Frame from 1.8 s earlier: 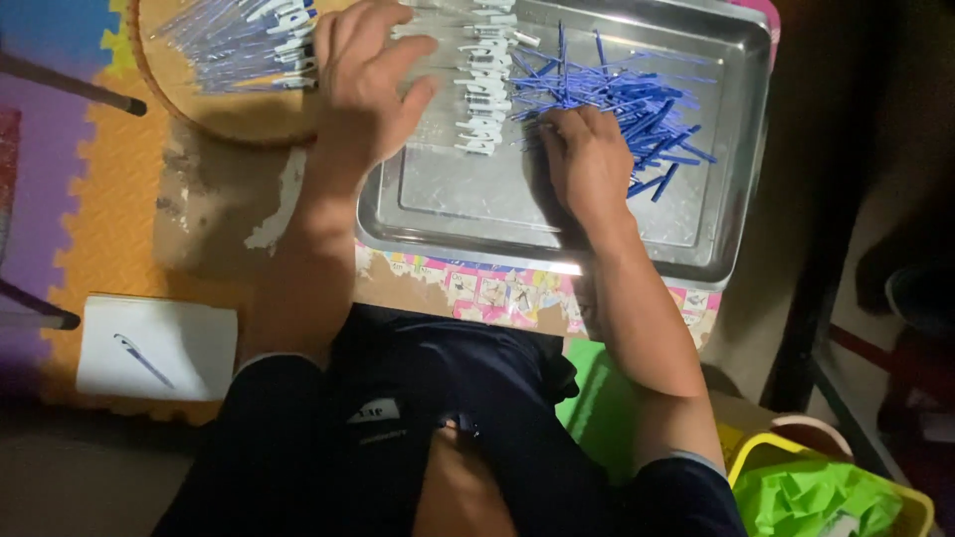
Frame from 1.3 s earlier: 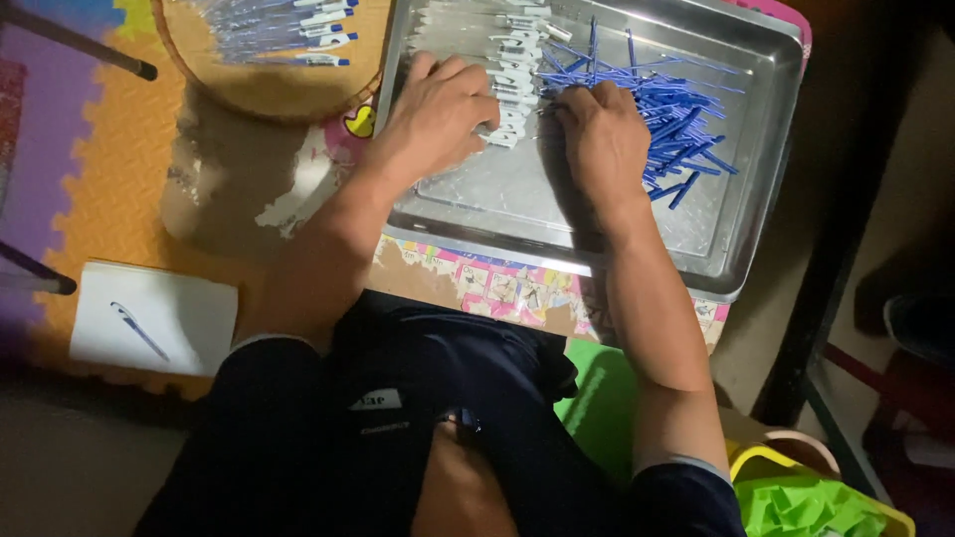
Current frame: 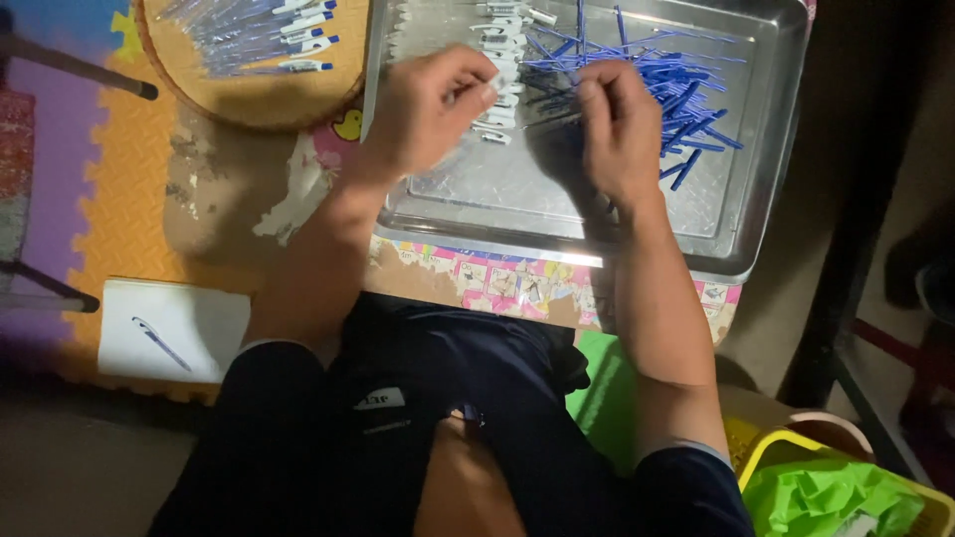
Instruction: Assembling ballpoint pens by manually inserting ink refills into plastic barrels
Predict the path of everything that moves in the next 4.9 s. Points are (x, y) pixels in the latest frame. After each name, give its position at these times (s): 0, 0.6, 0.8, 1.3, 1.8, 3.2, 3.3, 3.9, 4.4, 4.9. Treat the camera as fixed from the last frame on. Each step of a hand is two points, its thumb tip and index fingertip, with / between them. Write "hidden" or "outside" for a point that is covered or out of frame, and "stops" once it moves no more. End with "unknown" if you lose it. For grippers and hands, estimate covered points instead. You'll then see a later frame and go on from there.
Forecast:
clear pen barrel with white clip: (480, 90) (479, 138) (480, 137) (493, 136) (488, 129) (499, 127) (500, 126) (508, 127) stops
thin blue ink refill: (564, 90) (540, 104) (541, 105) hidden hidden hidden hidden hidden hidden hidden
blue pen plunger: hidden hidden hidden hidden hidden (575, 103) (574, 103) (565, 103) (548, 101) (566, 103)
left hand: (497, 90)/(493, 82) (510, 120)/(515, 114) (508, 119)/(515, 111) (512, 126)/(517, 122) (506, 118)/(515, 110) (515, 125)/(523, 114) (515, 125)/(523, 114) (521, 141)/(526, 104) (525, 131)/(532, 98) (515, 131)/(540, 99)
right hand: (587, 80)/(578, 80) (558, 99)/(553, 100) (561, 98)/(555, 100) (560, 107)/(543, 106) (678, 69)/(676, 60) (588, 101)/(599, 87) (587, 102)/(600, 88) (567, 107)/(587, 96) (554, 108)/(556, 102) (586, 96)/(592, 88)

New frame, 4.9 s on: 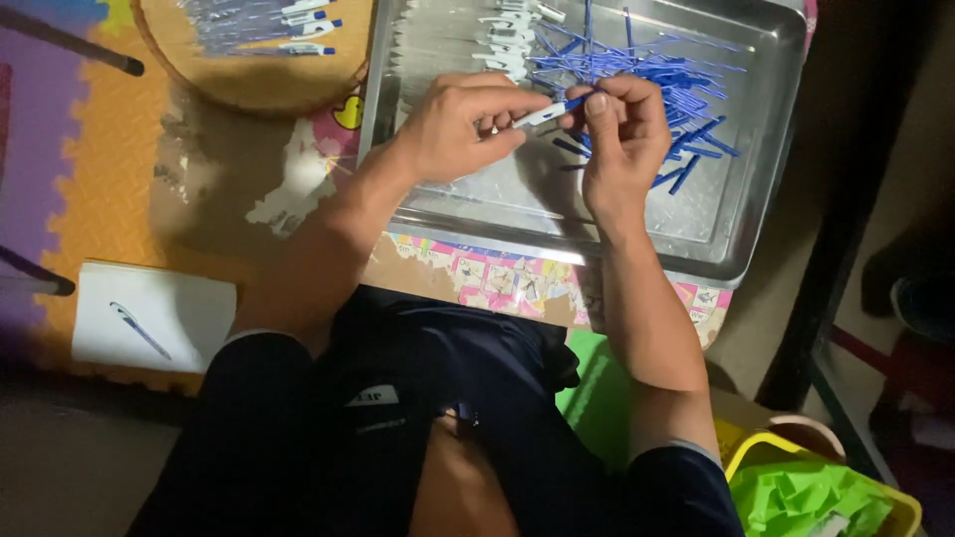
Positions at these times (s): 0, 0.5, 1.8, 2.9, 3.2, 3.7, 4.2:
clear pen barrel with white clip: (519, 124) (509, 119) hidden (236, 29) stops
blue pen plunger: (576, 101) (554, 94) hidden hidden hidden hidden hidden
left hand: (522, 127)/(549, 96) (522, 129)/(544, 92) outside (471, 121)/(487, 75) (474, 119)/(469, 91) (478, 85)/(483, 81) (499, 88)/(506, 76)
right hand: (597, 96)/(603, 87) (561, 112)/(558, 99) (634, 91)/(627, 73) (612, 122)/(617, 112) (626, 118)/(616, 109) (600, 105)/(593, 102) (589, 97)/(587, 91)

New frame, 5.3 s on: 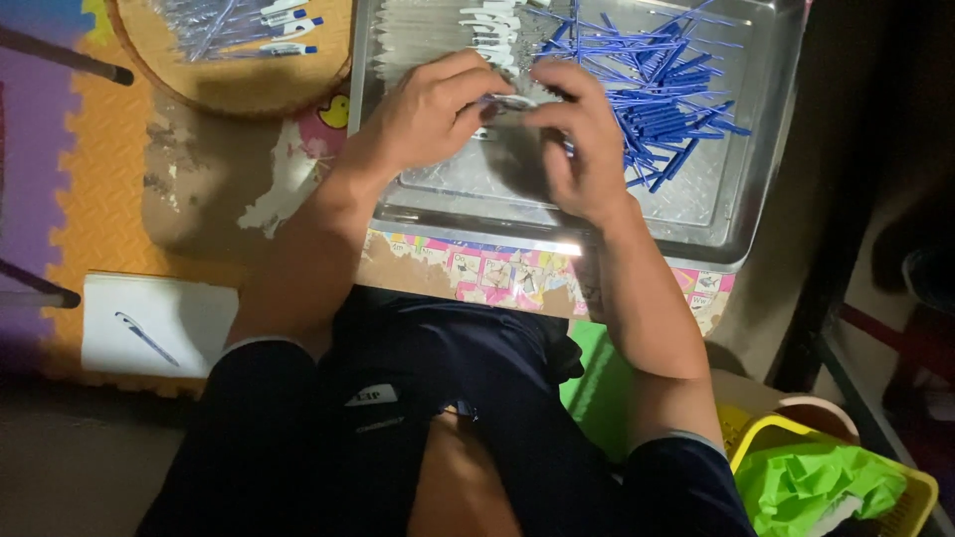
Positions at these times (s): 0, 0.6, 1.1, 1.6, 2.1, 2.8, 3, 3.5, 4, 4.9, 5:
clear pen barrel with white clip: (498, 101) (488, 79) (486, 63) (476, 104) (483, 96) (482, 149) (482, 151) (478, 144) (450, 72) (485, 97) (486, 99)
thin blue ink refill: (486, 100) (476, 81) (475, 95) (475, 110) (480, 102) (487, 144) (486, 146) (554, 106) (571, 87) (600, 70) (594, 73)
blue pen plunger: hidden hidden hidden (639, 83) (570, 109) (532, 141) (531, 141) (572, 113) (602, 93) (590, 103) (589, 104)
left hand: (483, 95)/(510, 85) (486, 83)/(497, 66) (485, 77)/(498, 30) (488, 102)/(505, 45) (497, 106)/(504, 20) (498, 162)/(530, 68) (497, 162)/(531, 71) (491, 156)/(528, 79) (479, 94)/(490, 73) (512, 98)/(510, 73) (513, 100)/(509, 78)
right hand: (560, 125)/(534, 111) (631, 90)/(630, 75) (626, 95)/(618, 87) (650, 58)/(658, 52) (577, 82)/(588, 79) (536, 108)/(532, 102) (542, 104)/(542, 117) (587, 78)/(593, 92) (623, 64)/(622, 78) (673, 57)/(665, 62) (664, 60)/(658, 64)

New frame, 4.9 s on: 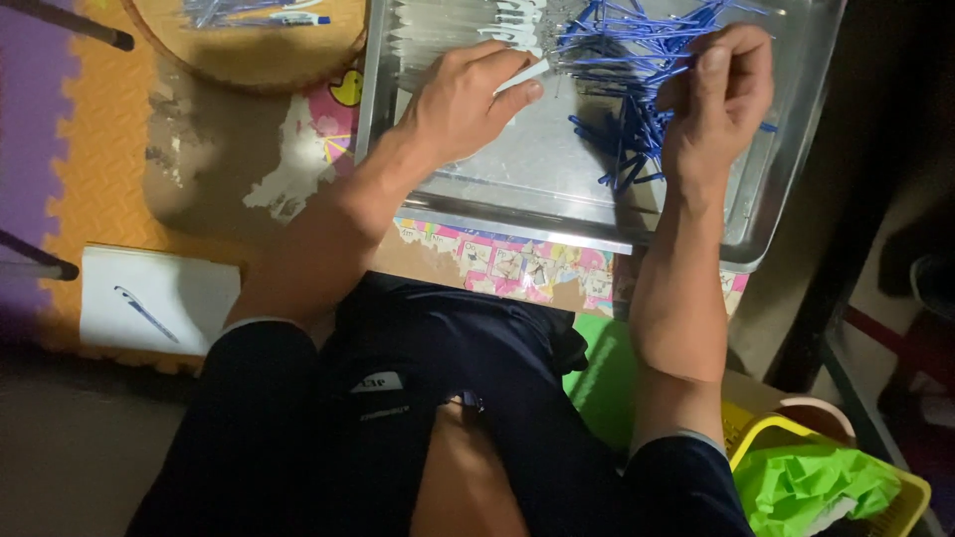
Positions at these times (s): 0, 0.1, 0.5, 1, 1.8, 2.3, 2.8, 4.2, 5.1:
clear pen barrel with white clip: (507, 84) (508, 86) (513, 101) (517, 109) (506, 96) (492, 81) (510, 104) outside hidden
thin blue ink refill: (634, 61) (628, 64) (591, 80) hidden hidden hidden hidden hidden hidden
blue pen plunger: (620, 96) (619, 96) (613, 101) (588, 89) (580, 126) (569, 94) (594, 78) hidden hidden
left hand: (537, 86)/(535, 59) (537, 89)/(533, 64) (542, 108)/(535, 83) (546, 119)/(508, 118) (554, 108)/(560, 75) (543, 81)/(541, 71) (552, 120)/(542, 115) (455, 5)/outside (458, 16)/outside
right hand: (715, 52)/(704, 56) (705, 54)/(696, 58) (640, 70)/(641, 80) (625, 72)/(635, 79) (577, 104)/(601, 94) (592, 105)/(594, 97) (629, 79)/(628, 68) (587, 88)/(584, 85) (655, 73)/(650, 63)

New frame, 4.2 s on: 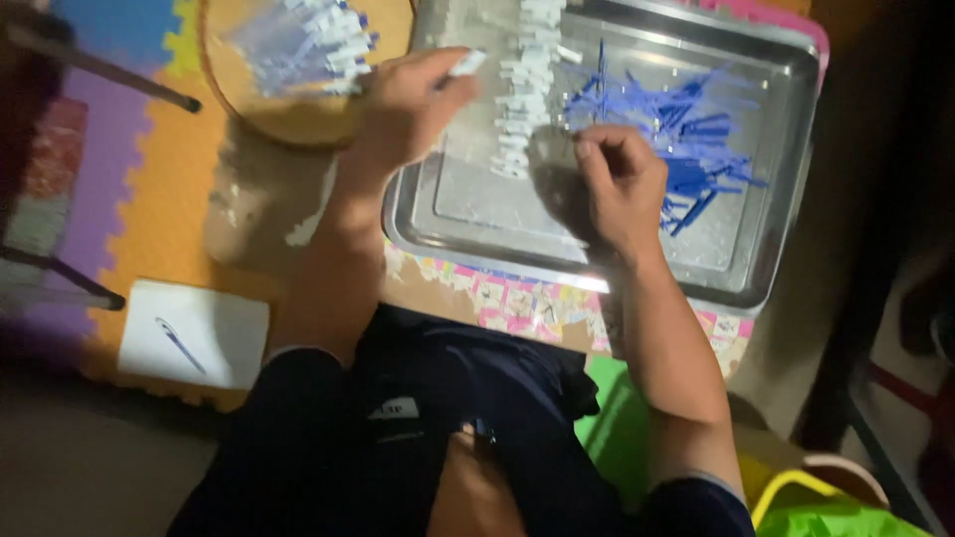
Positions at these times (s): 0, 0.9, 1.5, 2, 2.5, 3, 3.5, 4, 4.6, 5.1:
clear pen barrel with white clip: hidden hidden hidden (529, 123) (507, 164) (509, 174) (519, 170) (527, 155) (518, 129) (520, 132)
left hand: (474, 79)/(466, 69) (477, 87)/(483, 74) (503, 120)/(513, 111) (530, 133)/(540, 103) (526, 145)/(544, 123) (530, 157)/(555, 146) (520, 164)/(539, 164) (524, 151)/(551, 139) (513, 124)/(538, 114) (515, 127)/(541, 119)
right hand: (586, 145)/(584, 142) (649, 133)/(645, 125) (586, 137)/(582, 124) (593, 135)/(585, 132) (598, 139)/(587, 137) (578, 147)/(571, 148) (544, 179)/(558, 177) (610, 130)/(609, 112) (660, 120)/(654, 109) (656, 136)/(657, 133)

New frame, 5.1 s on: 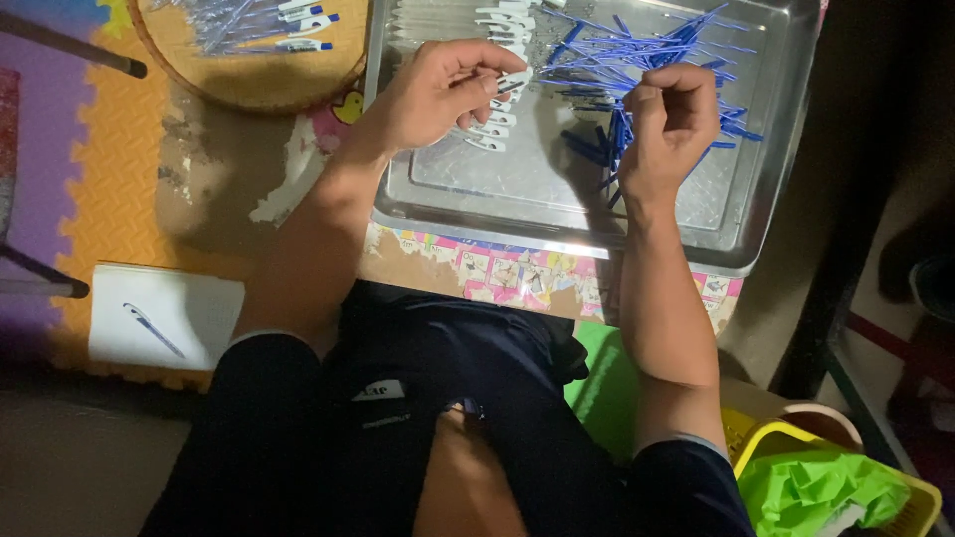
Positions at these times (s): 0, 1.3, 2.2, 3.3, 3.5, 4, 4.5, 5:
clear pen barrel with white clip: (500, 87) (503, 99) (505, 111) (510, 115) (514, 114) (480, 31) hidden hidden
blue pen plunger: hidden hidden (578, 93) (560, 100) (558, 100) hidden hidden hidden
left hand: (495, 80)/(523, 70) (502, 102)/(531, 83) (508, 118)/(535, 93) (511, 126)/(537, 89) (513, 125)/(542, 84) (465, 49)/(487, 15) outside (484, 84)/(490, 72)
right hand: (649, 86)/(650, 83) (586, 105)/(580, 108) (598, 88)/(600, 76) (582, 87)/(605, 84) (565, 93)/(584, 103) (575, 91)/(587, 58) (545, 112)/(549, 113) (553, 99)/(556, 92)

